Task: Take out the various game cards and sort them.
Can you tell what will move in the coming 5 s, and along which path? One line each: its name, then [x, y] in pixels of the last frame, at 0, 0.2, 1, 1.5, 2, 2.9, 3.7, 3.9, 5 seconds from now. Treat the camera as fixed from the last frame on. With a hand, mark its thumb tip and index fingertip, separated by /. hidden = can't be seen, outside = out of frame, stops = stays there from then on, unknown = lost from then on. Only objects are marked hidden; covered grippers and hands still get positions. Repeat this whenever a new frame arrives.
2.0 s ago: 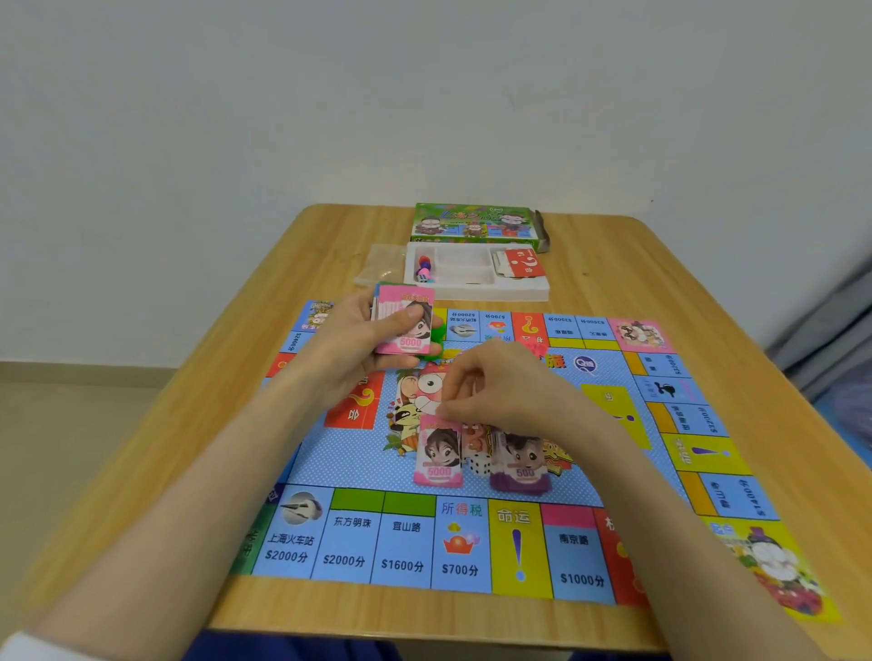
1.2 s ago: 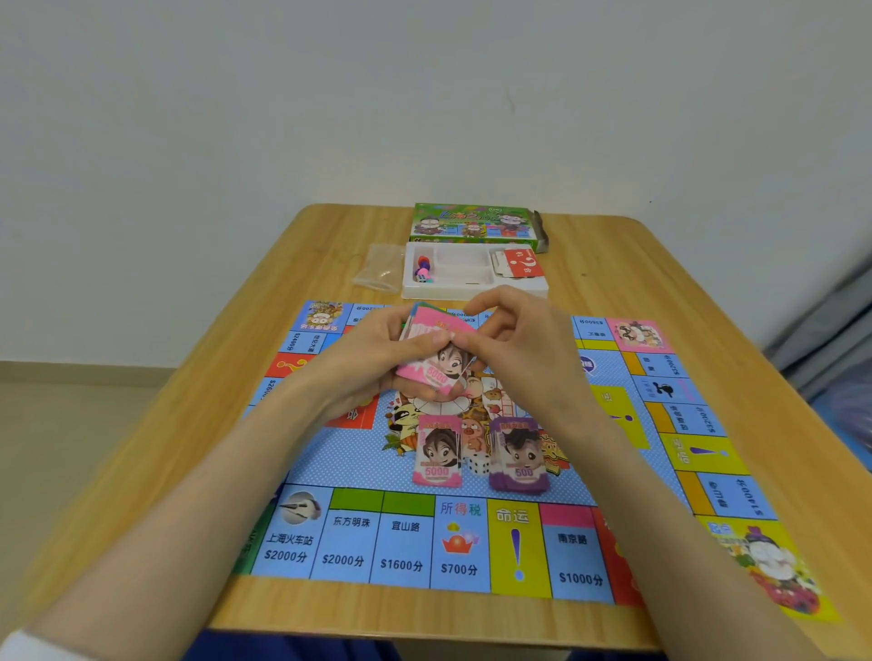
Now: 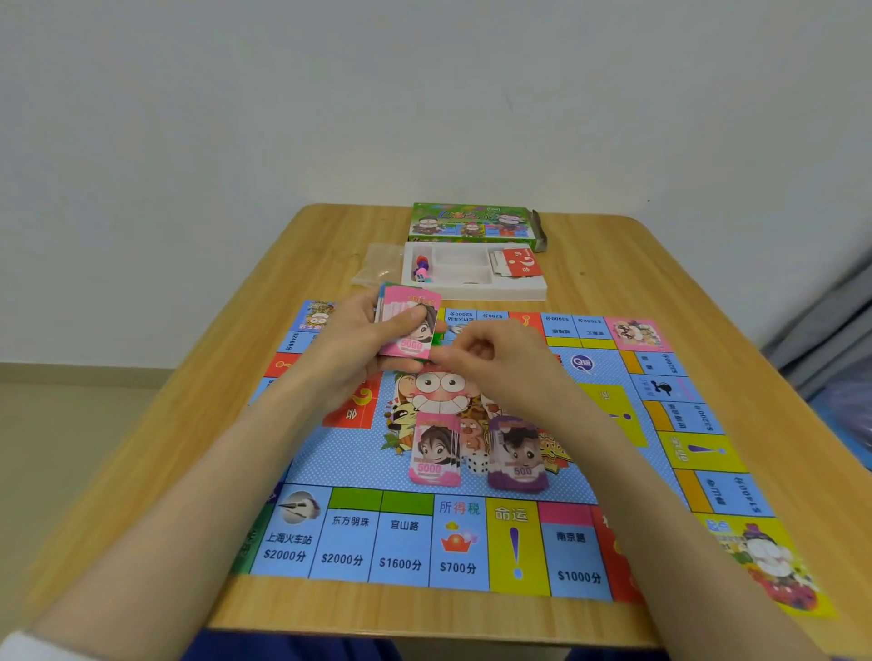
stack of play money cards: [406, 320] [420, 334] [409, 324] [404, 321] [404, 319] [417, 332] [406, 323] [406, 323] [394, 321]
pink 5000 money card: [410, 323] [425, 338] [458, 365] [434, 434] [436, 449] [436, 449] hidden hidden hidden
pink 5000 money card: hidden hidden [411, 325] [407, 322] [406, 320] [453, 348] [437, 443] stops
pink 5000 money card: hidden hidden hidden hidden hidden hidden [409, 325] [409, 325] [443, 372]
left hand: [428, 310]/[432, 302] [451, 332]/[455, 319] [427, 308]/[435, 306] [419, 301]/[427, 299] [421, 301]/[430, 297] [439, 318]/[450, 317] [422, 302]/[429, 302] [422, 303]/[431, 301] [414, 299]/[421, 303]
right hand: [429, 349]/[447, 367] [453, 305]/[467, 315] [452, 328]/[445, 330] [412, 403]/[415, 404] [425, 389]/[430, 395] [464, 316]/[463, 319] [417, 410]/[417, 410] [418, 410]/[423, 409] [442, 333]/[442, 349]

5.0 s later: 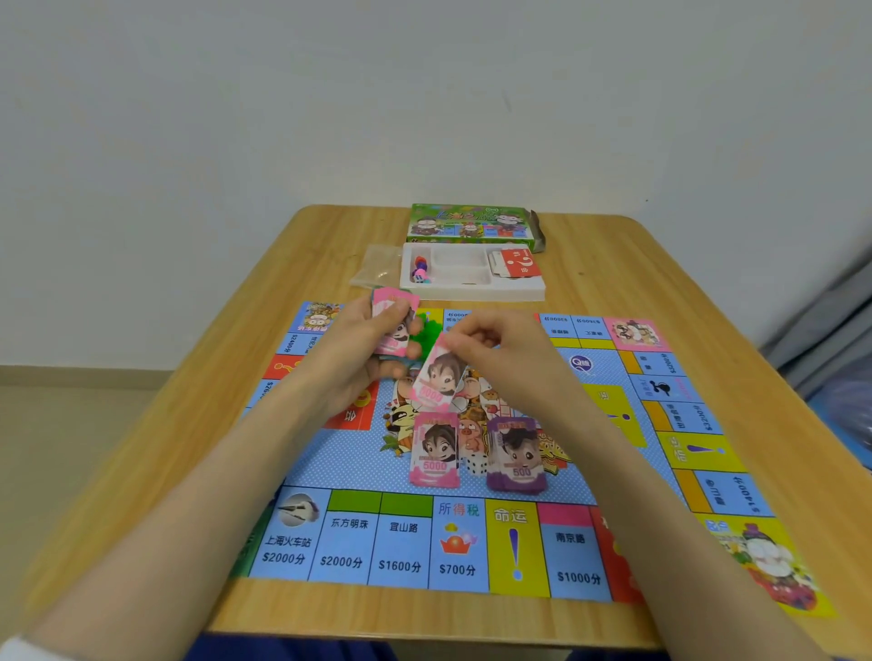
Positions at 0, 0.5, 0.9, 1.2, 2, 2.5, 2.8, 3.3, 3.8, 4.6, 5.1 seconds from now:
stack of play money cards: [392, 322] [395, 326] [402, 321] [421, 325] [428, 334] [418, 324] [406, 316] [408, 318] [423, 335] [427, 338] [410, 322]
pink 5000 money card: [441, 373] [437, 438] [436, 450] [436, 450] [436, 450] [436, 450] [436, 450] hidden hidden hidden hidden
pink 5000 money card: hidden [396, 326] [403, 320] [424, 324] [438, 338] [467, 336] [438, 399] [436, 445] stops
pink 5000 money card: hidden hidden hidden hidden hidden hidden [410, 318] [412, 320] [433, 339] [438, 342] [456, 328]
left hand: [413, 299]/[419, 304] [403, 279]/[417, 299] [406, 322]/[428, 315] [431, 321]/[450, 306] [452, 348]/[462, 319] [436, 319]/[442, 307] [422, 312]/[428, 298] [425, 313]/[431, 300] [449, 340]/[462, 319] [450, 342]/[464, 325] [422, 305]/[432, 304]
right hand: [440, 333]/[441, 350] [418, 401]/[421, 409] [427, 384]/[427, 395] [460, 315]/[459, 313] [448, 319]/[461, 306] [482, 301]/[478, 302] [425, 363]/[438, 373] [421, 414]/[433, 401] [449, 314]/[470, 324] [452, 321]/[463, 315] [471, 297]/[480, 301]

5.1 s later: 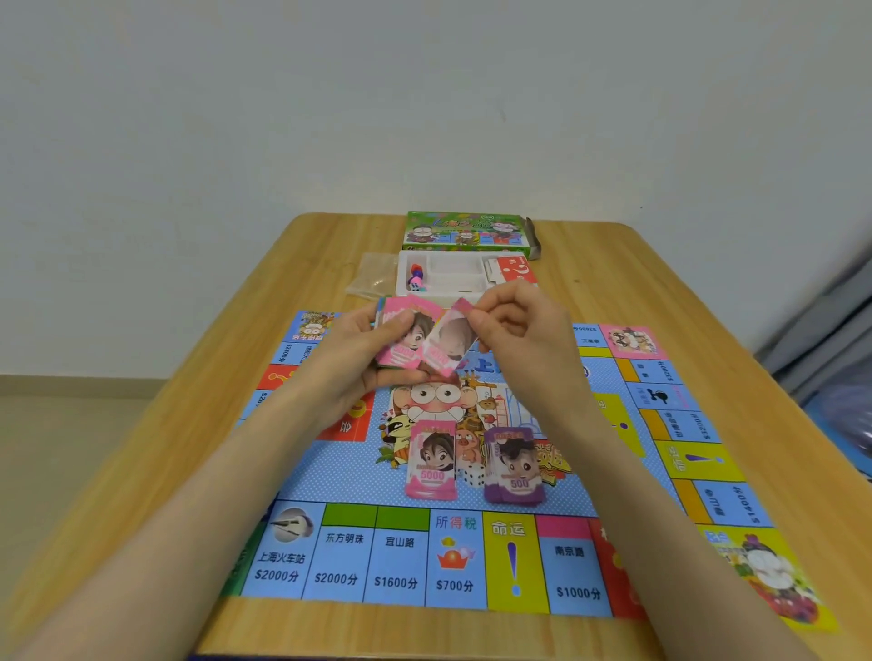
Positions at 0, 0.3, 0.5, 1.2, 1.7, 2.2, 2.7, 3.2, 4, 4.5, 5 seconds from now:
stack of play money cards: [405, 331] [399, 329] [398, 328] [399, 328] [422, 344] [419, 336] [398, 316] [397, 316] [417, 341] [408, 331] [405, 329]
pink 5000 money card: [451, 338] [425, 435] [430, 451] [431, 462] [431, 462] [431, 462] hidden hidden hidden hidden hidden
pink 5000 money card: hidden [403, 330] [402, 329] [404, 330] [432, 350] [456, 339] [426, 450] [432, 461] [430, 465] [430, 465] hidden
pink 5000 money card: hidden hidden hidden hidden hidden hidden [409, 319] [406, 319] [438, 350] [455, 349] [431, 459]
left hand: [417, 315]/[427, 314] [411, 309]/[424, 311] [410, 308]/[423, 307] [412, 308]/[425, 306] [446, 345]/[455, 330] [441, 339]/[452, 312] [409, 310]/[413, 294] [407, 309]/[410, 293] [446, 348]/[452, 324] [427, 332]/[435, 314] [417, 326]/[419, 312]
right hand: [466, 307]/[475, 311] [411, 398]/[416, 394] [413, 415]/[430, 413] [421, 408]/[421, 411] [435, 333]/[455, 329] [476, 302]/[471, 310] [404, 418]/[416, 424] [401, 480]/[394, 425] [443, 326]/[459, 321] [455, 321]/[447, 323] [408, 436]/[405, 422]

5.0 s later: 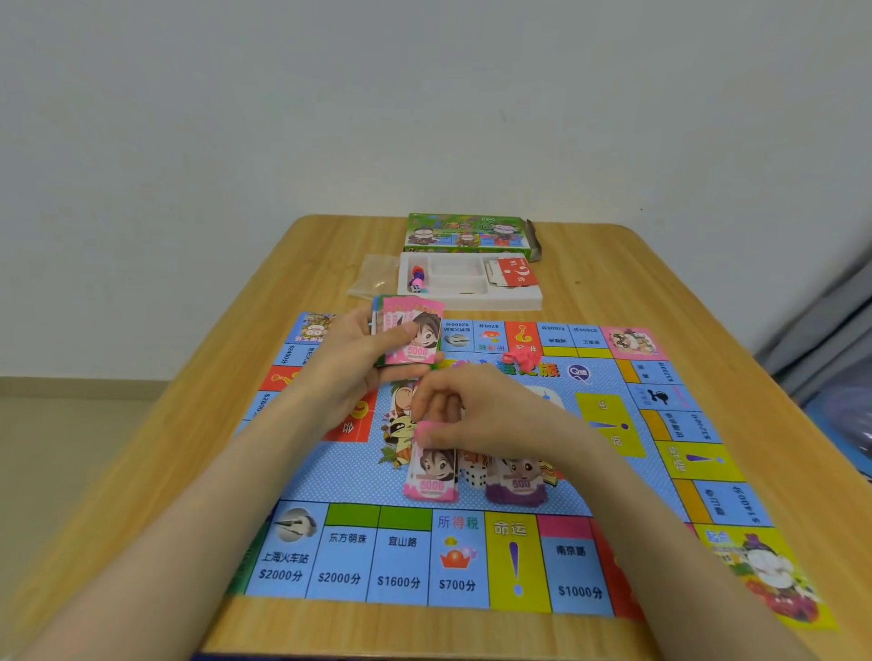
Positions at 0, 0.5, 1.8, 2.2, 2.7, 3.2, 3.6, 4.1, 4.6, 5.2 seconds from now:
stack of play money cards: [407, 330] [405, 329] [425, 352] [403, 328] [407, 331] [404, 330] [404, 330] [423, 346] [408, 332] [411, 335]
pink 5000 money card: [414, 331] [412, 330] [464, 345] [430, 406] [435, 456] [434, 463] [434, 464] [434, 464] [434, 464] hidden
pink 5000 money card: hidden hidden hidden [411, 330] [415, 333] [412, 331] [413, 331] [445, 353] [442, 385] [434, 457]
left hand: [419, 328]/[421, 313] [419, 325]/[421, 310] [446, 353]/[456, 334] [415, 325]/[420, 313] [418, 327]/[422, 313] [417, 325]/[423, 311] [417, 326]/[423, 312] [448, 346]/[457, 330] [420, 330]/[430, 316] [424, 330]/[434, 316]
right hand: [411, 437]/[408, 422] [414, 508]/[387, 431] [469, 316]/[469, 326] [418, 372]/[416, 373] [414, 443]/[419, 419] [405, 486]/[400, 422] [400, 482]/[400, 422] [444, 340]/[462, 314] [441, 339]/[436, 362] [408, 431]/[415, 425]

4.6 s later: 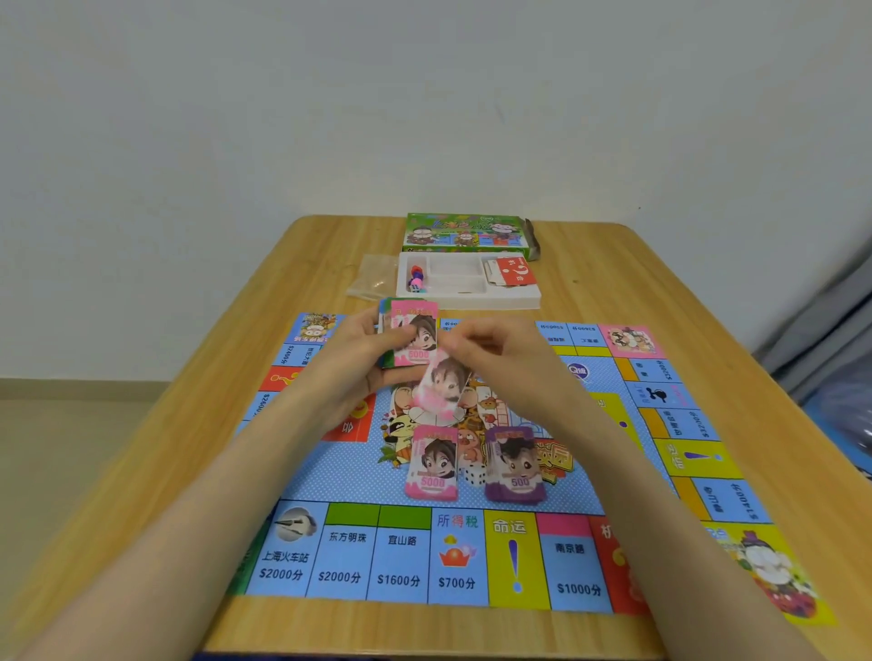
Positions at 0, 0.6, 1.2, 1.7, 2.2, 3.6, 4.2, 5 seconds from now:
stack of play money cards: [407, 331] [410, 335] [402, 327] [416, 339] [426, 345] [406, 329] [406, 331] [414, 340]
pink 5000 money card: [441, 384] [433, 456] [431, 461] [433, 463] [433, 463] hidden hidden hidden
pink 5000 money card: [414, 333] [417, 336] [409, 327] [428, 342] [465, 346] [432, 460] stops
pink 5000 money card: hidden hidden hidden hidden hidden [418, 331] [418, 333] [452, 348]
left hand: [419, 330]/[429, 316] [422, 330]/[433, 315] [412, 321]/[425, 307] [435, 343]/[442, 325] [442, 347]/[459, 328] [425, 332]/[429, 313] [426, 336]/[428, 316] [438, 345]/[446, 322]
right hand: [439, 339]/[435, 361] [407, 430]/[415, 424] [405, 493]/[386, 425] [442, 329]/[462, 341] [469, 322]/[469, 310] [409, 498]/[397, 423] [421, 351]/[450, 378] [459, 330]/[462, 323]

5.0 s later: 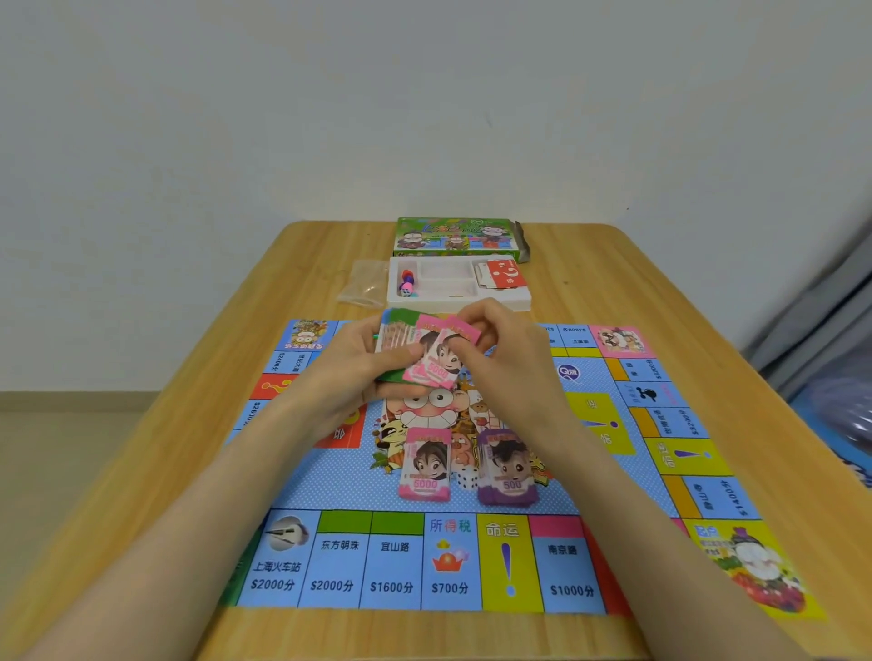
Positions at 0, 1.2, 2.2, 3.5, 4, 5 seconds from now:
stack of play money cards: [405, 345] [395, 338] [394, 336] [400, 345] [394, 338] [387, 335]
pink 5000 money card: [443, 352] [454, 337] [428, 464] [425, 461] [425, 461] hidden
pink 5000 money card: hidden [422, 342] [417, 338] [435, 353] [444, 351] [426, 459]
left hand: [429, 349]/[436, 326] [420, 341]/[419, 323] [413, 336]/[408, 321] [433, 354]/[433, 331] [416, 334]/[420, 321] [410, 326]/[414, 317]
right hand: [449, 334]/[452, 327] [454, 319]/[454, 321] [408, 441]/[422, 424] [432, 334]/[454, 316] [452, 322]/[447, 329] [407, 500]/[384, 422]

